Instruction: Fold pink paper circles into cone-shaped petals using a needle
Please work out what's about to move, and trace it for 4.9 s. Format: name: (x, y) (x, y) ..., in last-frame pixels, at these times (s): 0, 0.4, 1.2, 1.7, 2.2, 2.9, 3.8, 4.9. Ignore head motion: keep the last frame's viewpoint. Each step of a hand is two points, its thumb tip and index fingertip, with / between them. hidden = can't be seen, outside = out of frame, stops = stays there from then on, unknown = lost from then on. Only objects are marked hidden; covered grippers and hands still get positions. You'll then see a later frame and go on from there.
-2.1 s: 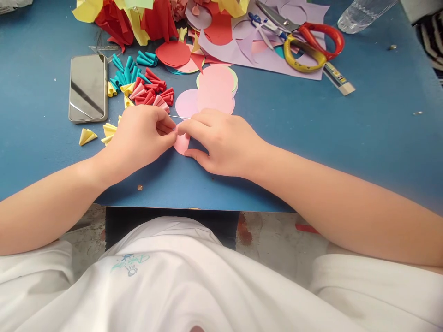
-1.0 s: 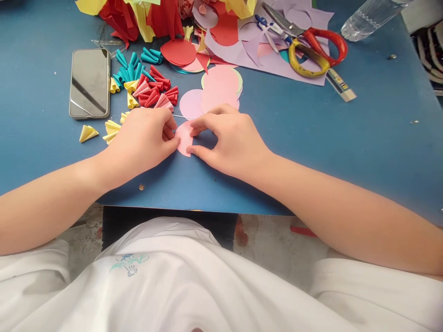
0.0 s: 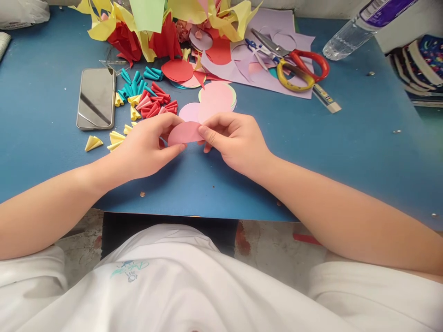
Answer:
pink paper circle: (186, 133) (185, 126) (189, 137) (186, 132) (184, 138) (194, 139) (188, 135) (191, 146)
left hand: (188, 147)/(187, 138) (185, 142)/(192, 116) (196, 123)/(184, 120) (185, 144)/(183, 111) (186, 134)/(189, 112) (195, 140)/(188, 149) (192, 143)/(196, 141) (190, 144)/(190, 133)
right hand: (190, 131)/(198, 139) (192, 131)/(200, 134) (190, 161)/(189, 135) (200, 138)/(201, 126) (198, 149)/(187, 148) (193, 143)/(199, 151) (191, 141)/(194, 146) (186, 151)/(194, 140)

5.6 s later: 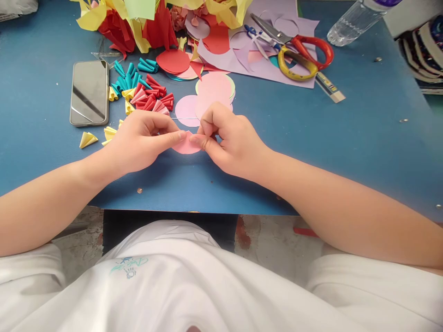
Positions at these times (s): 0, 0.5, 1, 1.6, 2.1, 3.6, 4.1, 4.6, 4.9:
pink paper circle: (187, 143) (194, 132) (191, 135) (189, 117) (191, 123) (192, 134) (187, 129) (189, 123) (186, 134)
left hand: (192, 137)/(179, 150) (195, 135)/(185, 140) (196, 130)/(183, 142) (182, 136)/(190, 109) (193, 132)/(187, 123) (190, 145)/(189, 132) (189, 138)/(180, 140) (183, 114)/(176, 121) (175, 135)/(180, 130)
right hand: (184, 142)/(208, 140) (177, 140)/(185, 146) (179, 146)/(189, 148) (189, 125)/(200, 116) (192, 127)/(193, 126) (180, 142)/(196, 149) (185, 133)/(192, 147) (193, 134)/(195, 143) (195, 136)/(188, 142)

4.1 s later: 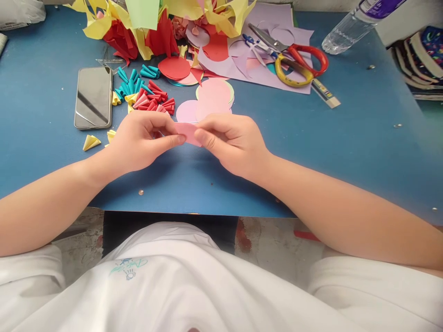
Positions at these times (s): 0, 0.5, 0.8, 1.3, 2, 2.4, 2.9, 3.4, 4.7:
pink paper circle: (188, 133) (190, 127) (187, 137) (189, 138) (191, 137) (191, 142) (191, 146) (191, 141) (184, 136)
left hand: (190, 141)/(182, 143) (185, 118)/(177, 125) (177, 138)/(182, 134) (191, 135)/(183, 139) (187, 142)/(187, 130) (192, 144)/(188, 136) (191, 147)/(190, 136) (200, 141)/(184, 150) (185, 135)/(175, 135)
right hand: (187, 137)/(193, 150) (194, 138)/(196, 146) (196, 139)/(189, 145) (201, 145)/(187, 145) (182, 145)/(199, 125) (184, 146)/(193, 125) (185, 141)/(193, 129) (187, 134)/(190, 141) (178, 145)/(196, 150)

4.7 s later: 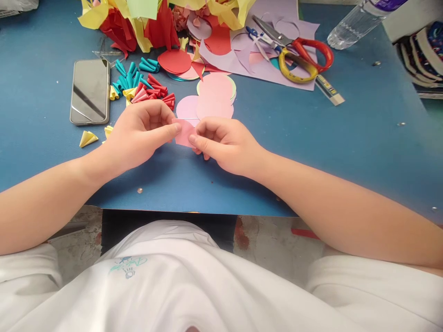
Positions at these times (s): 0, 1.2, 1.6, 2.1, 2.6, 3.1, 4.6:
pink paper circle: (184, 133) (188, 140) (195, 143) (182, 144) (180, 151) (189, 165) (180, 142)
long thin needle: (188, 119) (188, 119) (188, 119) (188, 119) (188, 119) (182, 121) (192, 131)
left hand: (186, 131)/(174, 131) (186, 146)/(176, 142) (196, 158)/(188, 140) (181, 151)/(183, 142) (181, 158)/(184, 159) (198, 167)/(183, 172) (184, 146)/(177, 150)
right hand: (178, 141)/(197, 147) (178, 146)/(191, 134) (177, 147)/(198, 139) (197, 115)/(207, 122) (190, 120)/(190, 124) (191, 120)/(193, 124) (192, 121)/(207, 117)

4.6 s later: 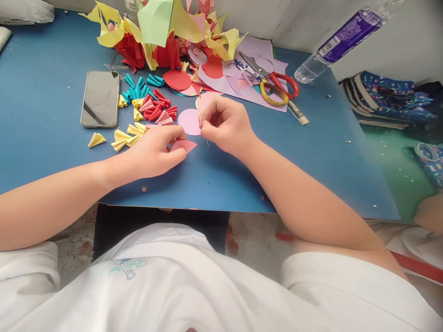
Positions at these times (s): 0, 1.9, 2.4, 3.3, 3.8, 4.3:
pink paper circle: (183, 147) (182, 139) (184, 134) (182, 135) stops
long thin needle: (205, 135) (222, 126) (227, 123) (225, 125) (225, 123) (228, 122)
left hand: (187, 150)/(181, 153) (195, 150)/(187, 140) (195, 146)/(179, 147) (196, 147)/(184, 147) (196, 147)/(172, 149) (193, 149)/(184, 154)
right hand: (194, 129)/(207, 127) (192, 144)/(202, 139) (193, 139)/(204, 136) (187, 149)/(194, 146) stops

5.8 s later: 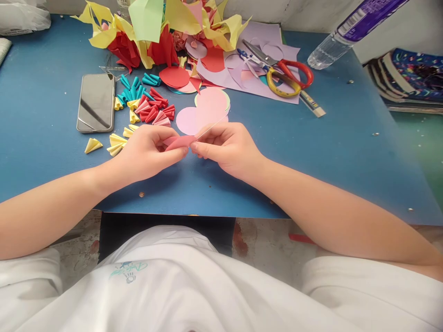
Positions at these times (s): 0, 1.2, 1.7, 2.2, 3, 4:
long thin needle: (201, 136) (191, 147) (191, 147) (191, 146) (193, 144) (207, 124)
right hand: (181, 152)/(193, 149) (182, 150)/(190, 149) (182, 151)/(190, 150) (179, 154)/(192, 150) (181, 147)/(192, 148) (181, 143)/(194, 145)

